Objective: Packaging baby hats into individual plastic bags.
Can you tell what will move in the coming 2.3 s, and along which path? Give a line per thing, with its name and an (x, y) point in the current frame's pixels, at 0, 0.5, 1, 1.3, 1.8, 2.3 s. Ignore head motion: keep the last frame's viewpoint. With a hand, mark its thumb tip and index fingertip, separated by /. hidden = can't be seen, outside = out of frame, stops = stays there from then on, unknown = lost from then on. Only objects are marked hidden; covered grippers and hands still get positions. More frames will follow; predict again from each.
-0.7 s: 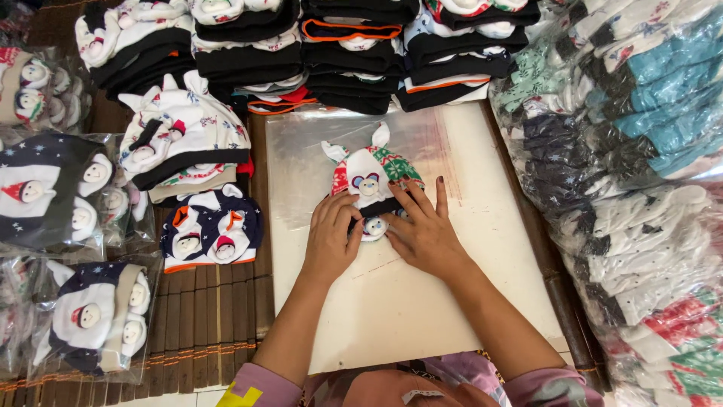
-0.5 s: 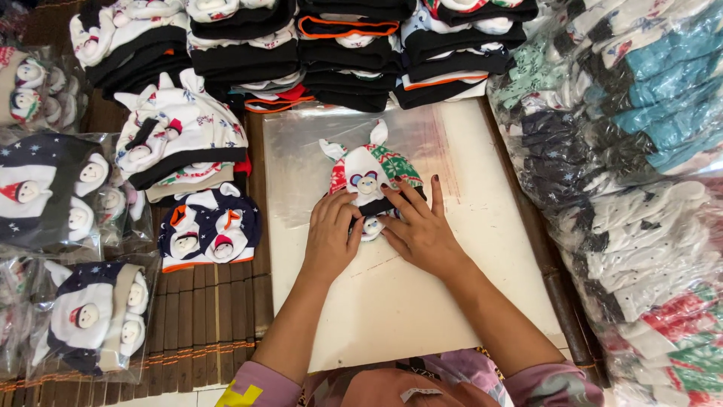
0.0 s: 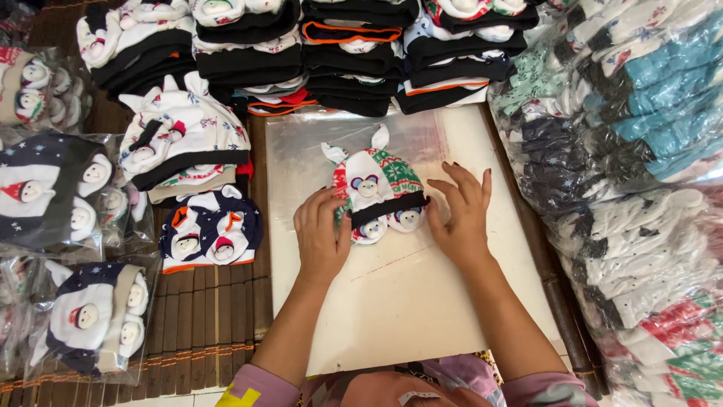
left hand: (351, 213)/(347, 203) (354, 217)/(344, 190) (345, 212)/(332, 186) (343, 211)/(326, 186) (336, 214)/(335, 205) (339, 233)/(333, 228)
right hand: (428, 202)/(425, 185) (418, 208)/(414, 198) (424, 209)/(429, 192) (426, 205)/(429, 190) (404, 213)/(403, 198) (433, 206)/(428, 186)

